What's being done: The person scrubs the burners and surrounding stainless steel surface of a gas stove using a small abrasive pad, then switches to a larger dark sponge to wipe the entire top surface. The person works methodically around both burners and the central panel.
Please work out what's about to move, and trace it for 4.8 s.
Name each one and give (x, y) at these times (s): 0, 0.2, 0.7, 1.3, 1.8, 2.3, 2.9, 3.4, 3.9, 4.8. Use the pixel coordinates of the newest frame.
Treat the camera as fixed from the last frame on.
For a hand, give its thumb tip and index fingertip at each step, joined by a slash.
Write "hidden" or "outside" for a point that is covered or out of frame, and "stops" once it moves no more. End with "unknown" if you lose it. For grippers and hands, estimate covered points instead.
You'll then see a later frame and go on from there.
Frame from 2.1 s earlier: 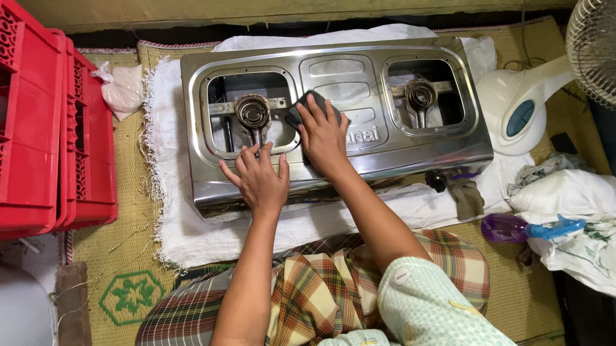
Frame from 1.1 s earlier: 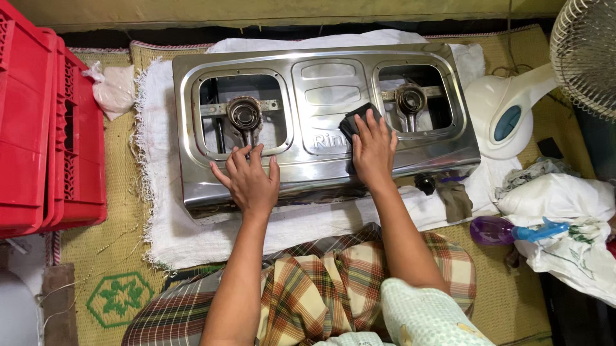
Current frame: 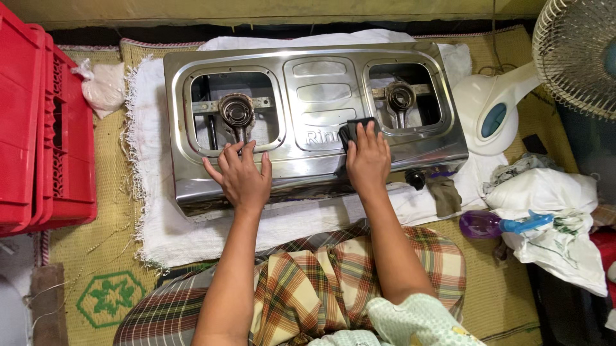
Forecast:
dark scrubbing pad: (358, 133) (353, 102) (387, 141) (443, 131) (449, 88) (441, 67) (433, 52) (356, 39) (419, 36) (413, 38)
right hand: (352, 143)/(361, 124) (346, 111)/(353, 92) (383, 154)/(390, 136) (436, 138)/(447, 124) (442, 96)/(450, 82) (436, 76)/(440, 62) (429, 60)/(434, 44) (354, 52)/(353, 34) (417, 46)/(419, 28) (414, 50)/(418, 31)

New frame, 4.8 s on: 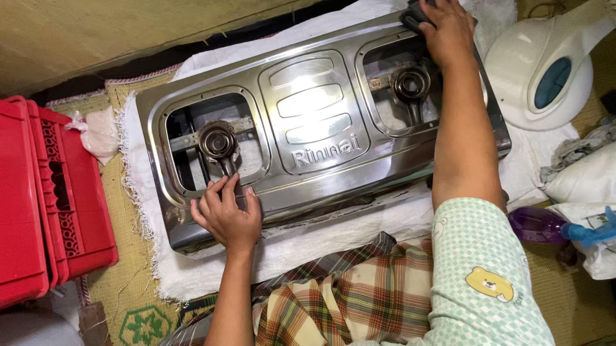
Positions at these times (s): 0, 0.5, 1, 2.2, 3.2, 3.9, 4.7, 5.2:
dark scrubbing pad: (419, 13) (467, 49) (469, 145) (414, 136) (357, 90) (455, 116) (450, 55) (454, 66)
right hand: (422, 28)/(423, 3) (463, 67)/(468, 46) (464, 159)/(469, 138) (406, 151)/(410, 129) (352, 102)/(353, 79) (452, 124)/(455, 106) (442, 74)/(443, 56) (447, 77)/(449, 63)

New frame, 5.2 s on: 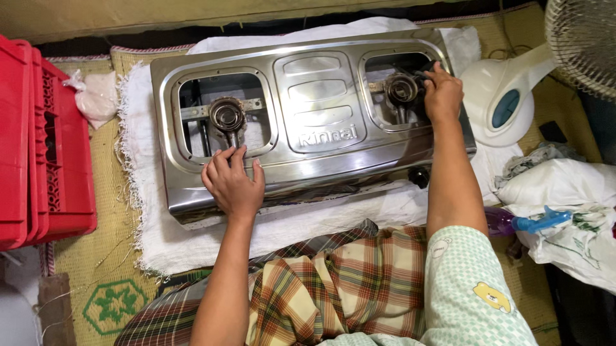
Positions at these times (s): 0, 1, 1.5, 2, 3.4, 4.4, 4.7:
dark scrubbing pad: (430, 74) (437, 62) (421, 50) (376, 51) (406, 44) (442, 122) (434, 129)
right hand: (425, 83)/(426, 71) (429, 76)/(440, 55) (419, 61)/(423, 43) (378, 66)/(376, 46) (415, 57)/(405, 39) (441, 132)/(447, 117) (433, 133)/(441, 119)

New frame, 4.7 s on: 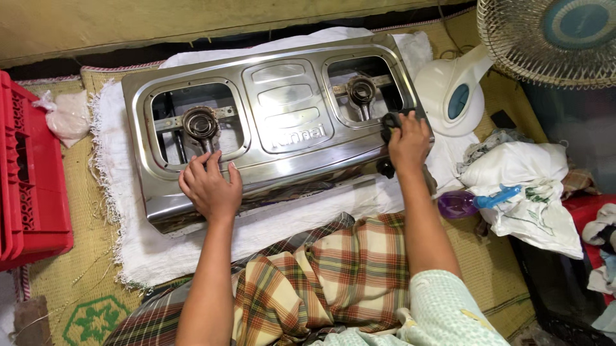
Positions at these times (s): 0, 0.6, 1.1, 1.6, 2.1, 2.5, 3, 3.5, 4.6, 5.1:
dark scrubbing pad: (397, 123) (387, 117) (327, 139) (370, 127) (395, 117) (348, 135) (377, 128) (370, 117) (344, 117) (347, 125)
right hand: (396, 127)/(401, 113) (385, 123)/(390, 108) (318, 156)/(321, 137) (360, 138)/(368, 123) (387, 124)/(396, 111) (341, 149)/(345, 134) (367, 135)/(378, 122) (364, 124)/(371, 110) (338, 117)/(351, 109) (339, 130)/(352, 119)

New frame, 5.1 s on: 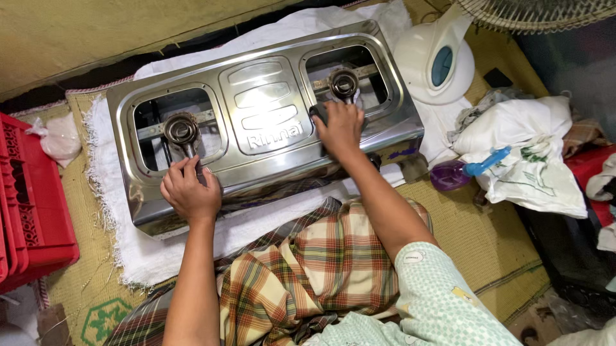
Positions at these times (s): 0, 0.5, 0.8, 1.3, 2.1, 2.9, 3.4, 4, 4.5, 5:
dark scrubbing pad: (321, 112) (308, 112) (291, 62) (299, 121) (291, 104) (283, 73) (269, 89) (289, 102) (298, 85) (301, 64)
left hand: (205, 170)/(195, 158) (207, 167)/(197, 155) (208, 168)/(199, 157) (210, 169)/(199, 158) (221, 166)/(204, 157) (216, 166)/(201, 156) (215, 166)/(201, 156) (218, 165)/(204, 157) (215, 164)/(202, 155) (214, 162)/(200, 153)
right hand: (314, 119)/(327, 106) (302, 129)/(304, 107) (285, 75)/(288, 53) (297, 141)/(296, 119) (287, 124)/(287, 100) (281, 89)/(281, 70) (270, 108)/(265, 87) (282, 121)/(285, 95) (289, 102)/(299, 77) (294, 67)/(309, 46)

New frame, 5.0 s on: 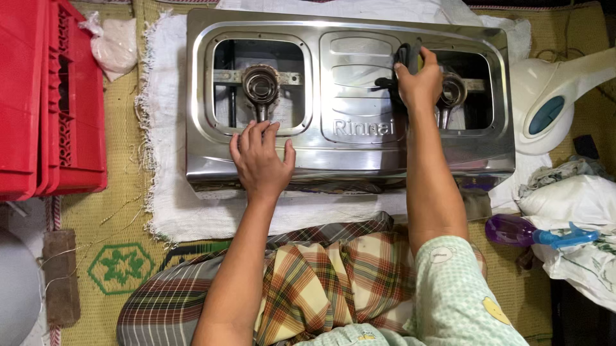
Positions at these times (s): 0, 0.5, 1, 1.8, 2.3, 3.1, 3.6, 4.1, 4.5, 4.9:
dark scrubbing pad: (407, 62) (374, 90) (357, 43) (375, 32) (384, 106) (388, 117) (358, 128) (386, 116) (396, 102) (332, 116)
right hand: (400, 62)/(425, 45) (362, 108)/(375, 81) (345, 58)/(353, 31) (365, 48)/(375, 20) (377, 124)/(387, 97) (380, 133)/(391, 108) (355, 147)/(361, 120) (376, 132)/(386, 107) (386, 116)/(398, 92) (326, 137)/(330, 111)

